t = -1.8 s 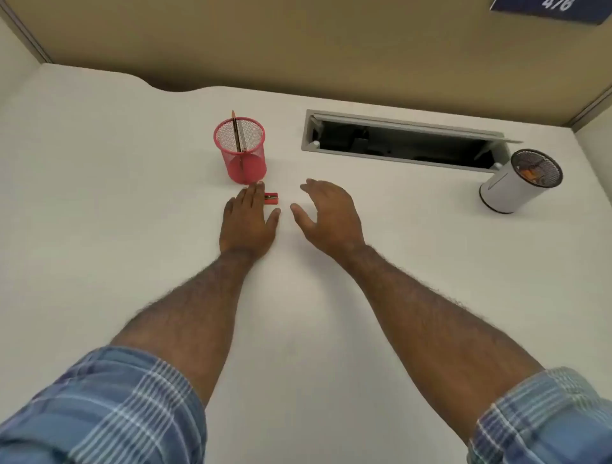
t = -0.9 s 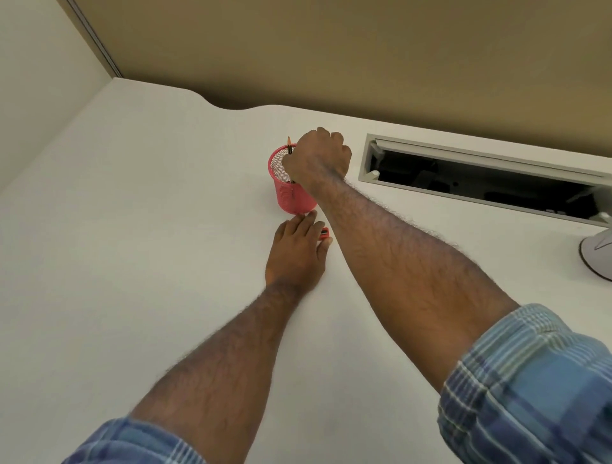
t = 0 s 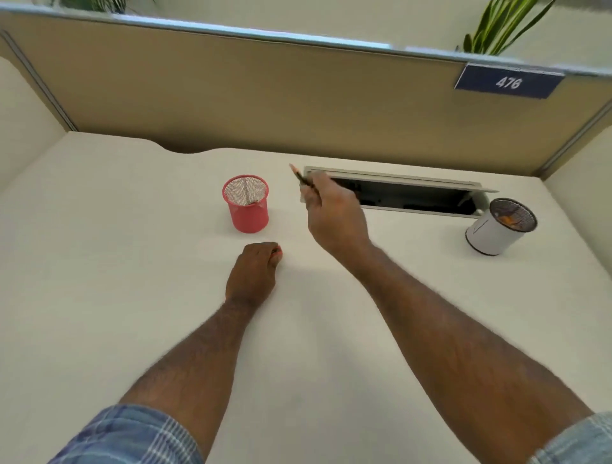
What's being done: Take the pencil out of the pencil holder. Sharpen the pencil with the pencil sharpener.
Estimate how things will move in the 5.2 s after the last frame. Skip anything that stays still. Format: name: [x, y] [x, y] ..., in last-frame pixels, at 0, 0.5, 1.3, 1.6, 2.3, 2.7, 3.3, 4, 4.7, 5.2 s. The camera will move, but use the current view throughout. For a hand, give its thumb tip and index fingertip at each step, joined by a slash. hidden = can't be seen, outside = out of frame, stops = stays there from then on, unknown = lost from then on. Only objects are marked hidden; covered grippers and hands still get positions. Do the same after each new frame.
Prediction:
red pencil sharpener: [279, 252] [306, 339] [332, 411] [337, 413] [333, 402] [335, 412] [335, 401] [337, 416] [334, 396] [334, 399]
long black pencil: [305, 181] [345, 343] [369, 410] [372, 408] [362, 395] [365, 417] [363, 396] [360, 419] [362, 396] [358, 403]
left hand: [274, 254]/[274, 251] [310, 342]/[312, 335] [339, 418]/[345, 401] [343, 417]/[354, 404] [339, 410]/[346, 389] [340, 419]/[347, 400] [341, 407]/[352, 391] [343, 422]/[348, 403] [339, 400]/[348, 385] [339, 406]/[344, 387]
right hand: [306, 185]/[306, 186] [351, 348]/[347, 344] [381, 415]/[387, 414] [374, 409]/[385, 426] [375, 402]/[385, 399] [367, 416]/[381, 447] [376, 399]/[389, 398] [367, 430]/[381, 442] [368, 401]/[377, 412] [363, 411]/[371, 432]

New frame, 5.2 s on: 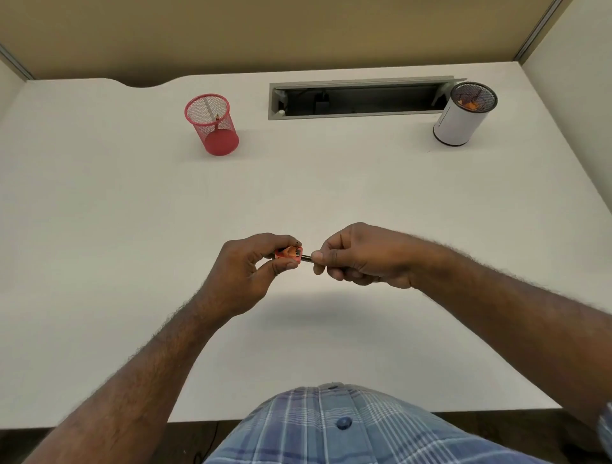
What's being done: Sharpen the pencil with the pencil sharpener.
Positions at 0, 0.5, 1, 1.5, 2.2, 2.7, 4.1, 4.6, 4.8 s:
red pencil sharpener: [289, 255] [288, 216] [285, 223] [279, 211] [274, 189] [277, 210] [279, 227] stops
long black pencil: [311, 258] [312, 220] [308, 227] [306, 213] [296, 192] [296, 212] [317, 237] [298, 227] [298, 229]
left hand: [293, 259]/[297, 247] [292, 221]/[298, 211] [291, 227]/[298, 216] [286, 217]/[293, 203] [278, 193]/[282, 185] [283, 214]/[287, 204] [284, 231]/[289, 219] stops
right hand: [310, 258]/[319, 273] [313, 220]/[328, 228] [306, 224]/[317, 242] [309, 213]/[323, 214] [296, 189]/[311, 199] [294, 211]/[308, 224] [300, 229]/[311, 247] [299, 227]/[314, 236] [300, 228]/[313, 243]

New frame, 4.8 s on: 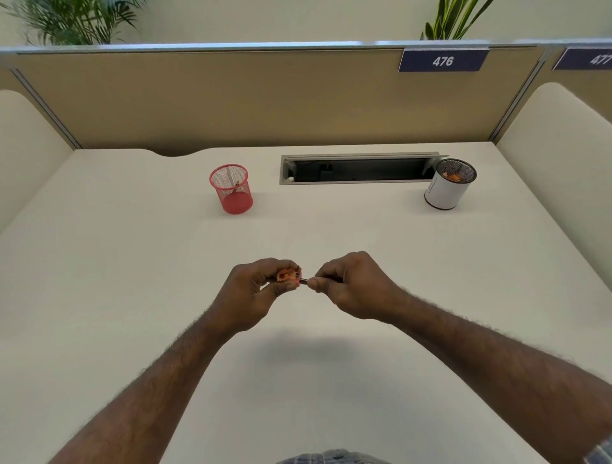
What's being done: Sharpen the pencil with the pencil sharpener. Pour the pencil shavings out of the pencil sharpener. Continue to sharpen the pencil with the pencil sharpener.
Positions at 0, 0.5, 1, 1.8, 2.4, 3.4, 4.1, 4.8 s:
red pencil sharpener: [290, 277] [296, 286] [279, 283] [293, 298] [284, 285] [295, 280] [301, 287] [296, 286]
long black pencil: [307, 281] [327, 296] [339, 289] [345, 289] [345, 290] [328, 281] [327, 298] [317, 291]
orange pencil shavings: hidden hidden [276, 280] [302, 289] stops
left hand: [294, 282]/[298, 272] [299, 290]/[306, 280] [282, 291]/[288, 280] [289, 303]/[299, 294] [287, 286]/[286, 275] [293, 289]/[293, 271] [296, 291]/[303, 279] [292, 291]/[296, 277]
right hand: [309, 280]/[321, 294] [318, 288]/[330, 302] [331, 281]/[338, 298] [333, 272]/[333, 290] [328, 277]/[330, 292] [319, 281]/[318, 279] [321, 291]/[323, 309] [316, 289]/[329, 299]

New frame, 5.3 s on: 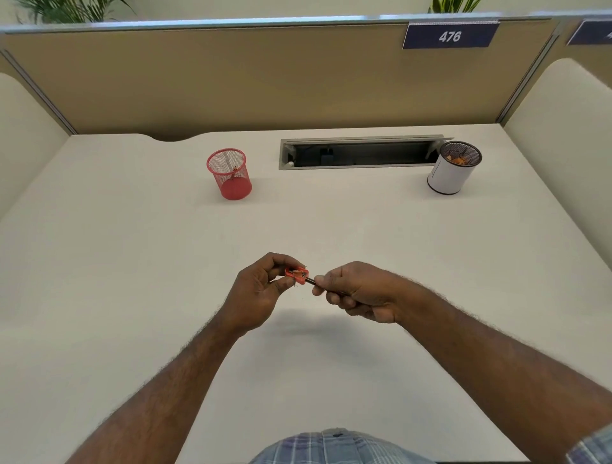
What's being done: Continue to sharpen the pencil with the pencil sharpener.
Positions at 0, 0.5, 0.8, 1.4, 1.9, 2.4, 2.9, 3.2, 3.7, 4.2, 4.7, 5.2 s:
red pencil sharpener: [297, 276] [296, 267] [302, 272] [296, 266] [297, 271] [299, 270] [298, 276] [295, 276] [296, 279] [297, 277] [280, 267] [287, 269]
long black pencil: [321, 286] [314, 272] [331, 286] [312, 272] [314, 278] [312, 275] [326, 294] [313, 284] [310, 288] [332, 299] [339, 298] [340, 291]
left hand: [291, 279]/[299, 267] [291, 272]/[296, 260] [296, 275]/[303, 263] [291, 271]/[297, 258] [294, 275]/[299, 263] [296, 274]/[301, 263] [292, 279]/[301, 267] [290, 279]/[298, 267] [290, 284]/[299, 273] [291, 282]/[303, 270] [279, 273]/[274, 259] [286, 274]/[293, 265]
right hand: [313, 281]/[318, 295] [314, 267]/[324, 283] [317, 276]/[321, 293] [310, 271]/[319, 284] [308, 282]/[320, 288] [313, 273]/[323, 293] [314, 278]/[315, 299] [309, 288]/[325, 291] [311, 282]/[315, 302] [313, 287]/[322, 300] [325, 280]/[324, 298] [326, 275]/[326, 289]

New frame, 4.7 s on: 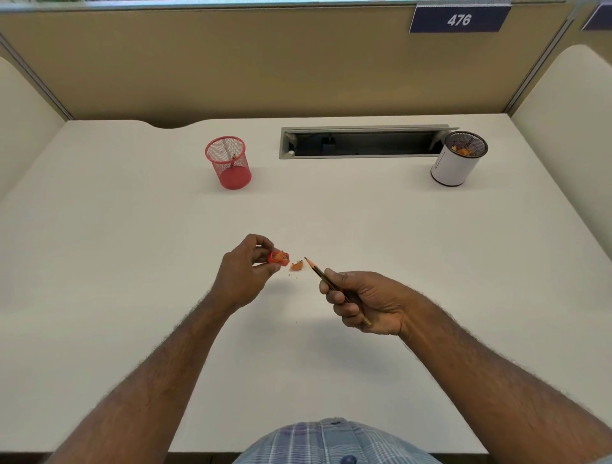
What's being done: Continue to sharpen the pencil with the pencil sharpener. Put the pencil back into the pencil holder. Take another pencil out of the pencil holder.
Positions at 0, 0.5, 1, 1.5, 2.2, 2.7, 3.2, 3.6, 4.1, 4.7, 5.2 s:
red pencil sharpener: [278, 258] [286, 261] [288, 266] [280, 264] [267, 229] [266, 221] [265, 219] [265, 219] [264, 221] [270, 229] [275, 264]
long black pencil: [338, 291] [338, 284] [337, 278] [332, 269] [274, 157] [229, 135] [228, 148] [227, 158] stops
short black pencil: [232, 163] [232, 163] [232, 163] [232, 163] [232, 163] [232, 163] [217, 153] [219, 135] [223, 106] [304, 193] [310, 264]
left hand: [278, 264]/[273, 250] [285, 265]/[292, 257] [288, 266]/[295, 262] [279, 268]/[282, 260] [267, 234]/[263, 225] [265, 226]/[267, 218] [262, 224]/[264, 217] [263, 225]/[263, 218] [260, 227]/[261, 218] [267, 235]/[265, 218] [271, 273]/[269, 251]
right hand: [324, 273]/[323, 291] [325, 267]/[325, 282] [323, 260]/[323, 274] [316, 253]/[316, 264] [269, 149]/[270, 147] [224, 123]/[225, 123] [218, 151]/[223, 156] [215, 155]/[226, 166] [224, 111]/[220, 109] [301, 198]/[297, 199] [318, 266]/[313, 263]

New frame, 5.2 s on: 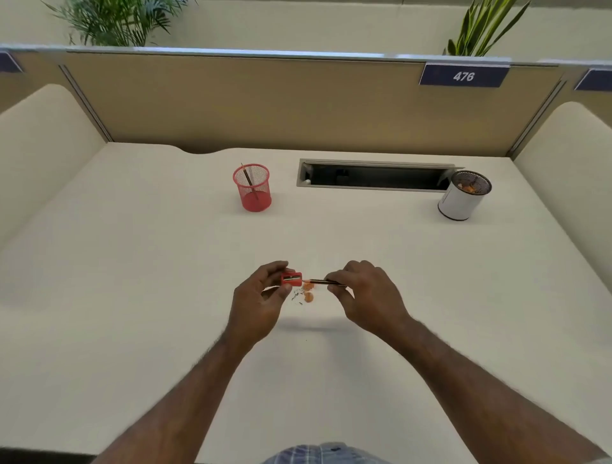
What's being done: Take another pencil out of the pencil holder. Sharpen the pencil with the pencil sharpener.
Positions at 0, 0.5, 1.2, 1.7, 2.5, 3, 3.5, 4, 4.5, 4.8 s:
red pencil sharpener: [292, 279] [299, 288] [304, 295] [302, 302] [308, 305] [302, 291] [310, 302] [304, 286] [306, 296] [314, 308]
short black pencil: [324, 282] [321, 289] [321, 295] [317, 301] [328, 309] [320, 290] [331, 307] [322, 287] [321, 296] [336, 312]
left hand: [288, 287]/[287, 267] [299, 295]/[300, 274] [305, 304]/[310, 285] [304, 308]/[309, 293] [310, 310]/[316, 295] [306, 296]/[309, 285] [311, 306]/[318, 291] [308, 294]/[312, 282] [307, 302]/[312, 286] [314, 311]/[321, 298]
right hand: [332, 284]/[327, 282] [327, 289]/[324, 284] [328, 290]/[333, 301] [320, 298]/[331, 306] [328, 304]/[339, 321] [326, 287]/[341, 293] [329, 299]/[338, 318] [336, 286]/[346, 291] [321, 291]/[334, 309] [331, 306]/[341, 324]

